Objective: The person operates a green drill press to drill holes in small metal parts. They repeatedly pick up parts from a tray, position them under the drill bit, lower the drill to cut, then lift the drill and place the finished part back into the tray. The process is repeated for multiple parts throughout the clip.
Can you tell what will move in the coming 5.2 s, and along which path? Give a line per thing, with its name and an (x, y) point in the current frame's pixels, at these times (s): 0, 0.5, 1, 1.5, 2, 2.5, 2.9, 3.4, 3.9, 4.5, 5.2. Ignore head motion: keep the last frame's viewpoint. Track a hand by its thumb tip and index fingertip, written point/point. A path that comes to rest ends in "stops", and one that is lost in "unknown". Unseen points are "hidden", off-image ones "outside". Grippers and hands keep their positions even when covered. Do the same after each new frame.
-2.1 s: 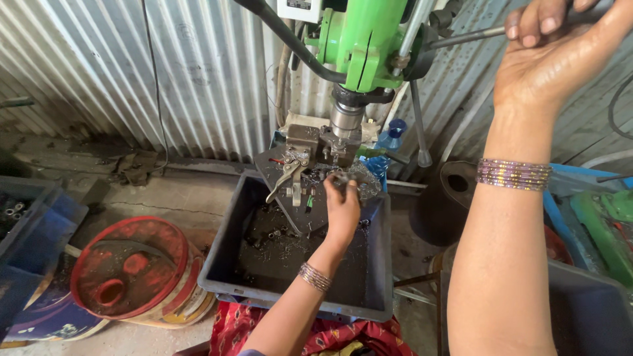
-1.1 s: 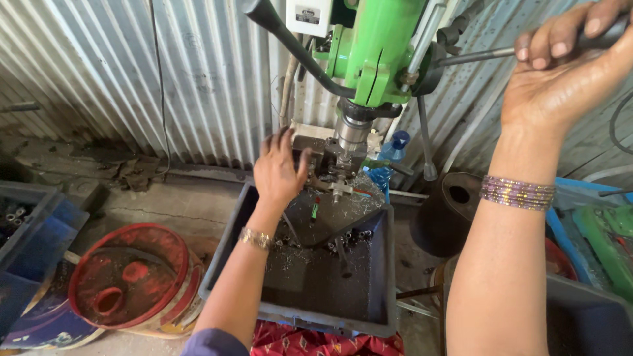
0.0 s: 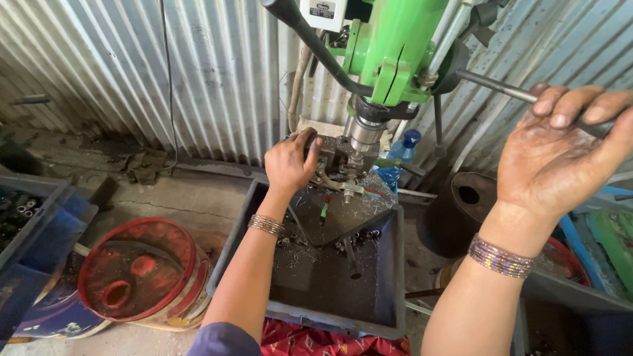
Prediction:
drill press feed handle: (524, 95) (520, 98) (517, 99) (514, 100) (510, 103) (505, 107) (503, 109) (501, 111) (504, 112) (503, 113) (498, 115)
right hand: (627, 131)/(567, 145) (620, 136)/(561, 149) (619, 136)/(561, 151) (624, 139)/(564, 151) (615, 142)/(556, 154) (599, 140)/(548, 152) (597, 141)/(546, 147) (596, 145)/(546, 151) (601, 144)/(549, 153) (597, 149)/(546, 157) (594, 156)/(539, 166)

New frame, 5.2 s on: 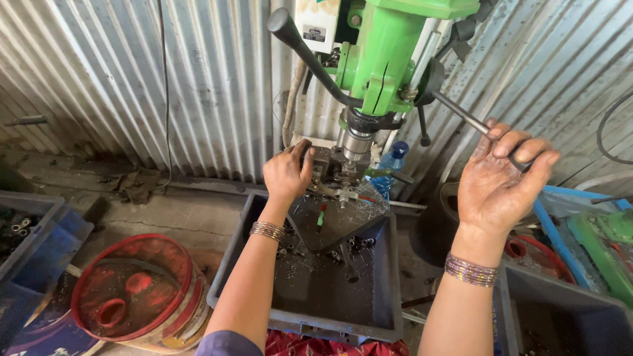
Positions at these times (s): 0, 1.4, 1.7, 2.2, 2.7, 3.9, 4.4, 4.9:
drill press feed handle: (477, 124) (500, 65) (500, 63) (498, 63) (501, 63) (505, 62) (508, 64) (507, 85)
left hand: (311, 149)/(305, 141) (326, 175)/(342, 166) (417, 220)/(425, 208) (358, 204)/(341, 188) (356, 216)/(347, 205) (351, 187)/(354, 186) (320, 152)/(305, 132) (322, 152)/(306, 141)
right hand: (562, 156)/(516, 168) (622, 19)/(567, 49) (621, 23)/(564, 56) (620, 22)/(561, 57) (626, 20)/(563, 57) (632, 30)/(567, 63) (629, 28)/(575, 61) (614, 83)/(566, 106)

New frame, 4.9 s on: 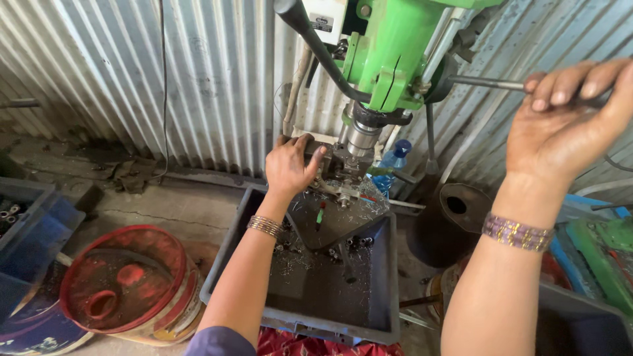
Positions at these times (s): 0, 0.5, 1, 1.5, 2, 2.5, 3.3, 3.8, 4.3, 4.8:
drill press feed handle: (519, 86) (513, 104) (507, 106) (501, 107) (499, 110) (499, 112) (499, 115) stops
left hand: (323, 148)/(307, 136) (316, 144)/(307, 137) stops
right hand: (632, 88)/(580, 110) (615, 123)/(562, 140) (609, 129)/(553, 146) (602, 133)/(547, 148) (598, 134)/(543, 152) (598, 139)/(545, 155) (596, 147)/(542, 162) (597, 152)/(542, 165) (598, 156)/(542, 167) (593, 158)/(537, 171)

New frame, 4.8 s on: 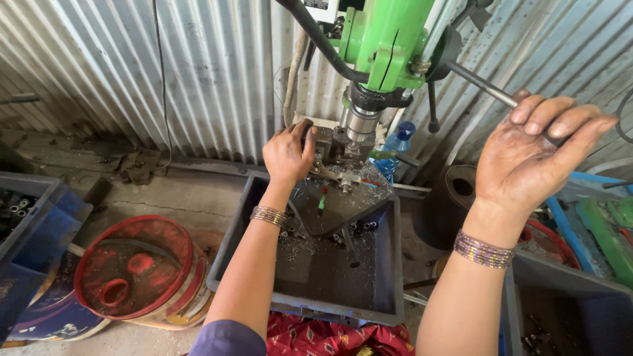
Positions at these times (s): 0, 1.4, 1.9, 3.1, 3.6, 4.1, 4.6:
drill press feed handle: (502, 96) (486, 106) (518, 34) (513, 32) (514, 31) (517, 31) (522, 32)
left hand: (313, 128)/(307, 121) (311, 129)/(292, 126) (345, 175)/(341, 162) (361, 191)/(352, 183) (345, 172)/(344, 166) (348, 170)/(353, 170) (307, 124)/(296, 111)
right hand: (603, 133)/(544, 149) (582, 130)/(528, 157) outside/(596, 28) outside/(580, 38) outside/(580, 39) outside/(576, 47) outside/(591, 37)

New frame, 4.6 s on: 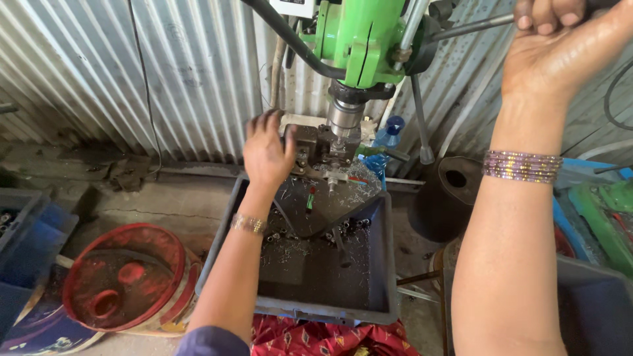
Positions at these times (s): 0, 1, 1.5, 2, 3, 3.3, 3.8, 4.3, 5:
drill press feed handle: (505, 19) (498, 68) (492, 71) (490, 73) (491, 78) (491, 79) (492, 81) stops
left hand: (292, 124)/(281, 111) (300, 126)/(294, 123) stops
right hand: outside/(575, 21) (608, 97)/(550, 108) (605, 103)/(547, 114) (600, 108)/(543, 119) (598, 115)/(542, 127) (602, 115)/(543, 128) (598, 117)/(542, 130) (600, 117)/(542, 133) (597, 120)/(539, 136)

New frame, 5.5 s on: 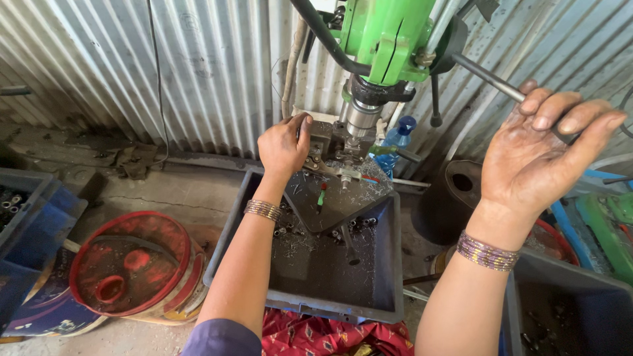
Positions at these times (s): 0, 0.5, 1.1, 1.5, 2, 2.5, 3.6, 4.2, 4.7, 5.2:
drill press feed handle: (511, 91) (508, 93) (503, 96) (485, 114) (528, 44) (528, 21) stops
metal toggle clamp: (327, 170) (327, 170) (327, 170) (327, 170) (300, 171) stops
small metal bushing: hidden hidden hidden hidden hidden hidden hidden hidden (338, 176) (359, 176)
left hand: (308, 117)/(306, 116) (308, 118)/(306, 116) (308, 117)/(305, 116) (307, 117)/(305, 115) (295, 149)/(278, 153) (332, 154)/(329, 147) (358, 196)/(341, 177) (376, 200)/(361, 187) (363, 188)/(350, 183) (370, 181)/(358, 170)
right hand: (614, 130)/(553, 146) (610, 133)/(550, 149) (605, 136)/(544, 154) (574, 154)/(517, 171) outside/(595, 65) outside/(610, 24) outside/(597, 29) outside/(594, 36) outside/(595, 27) outside/(605, 18)

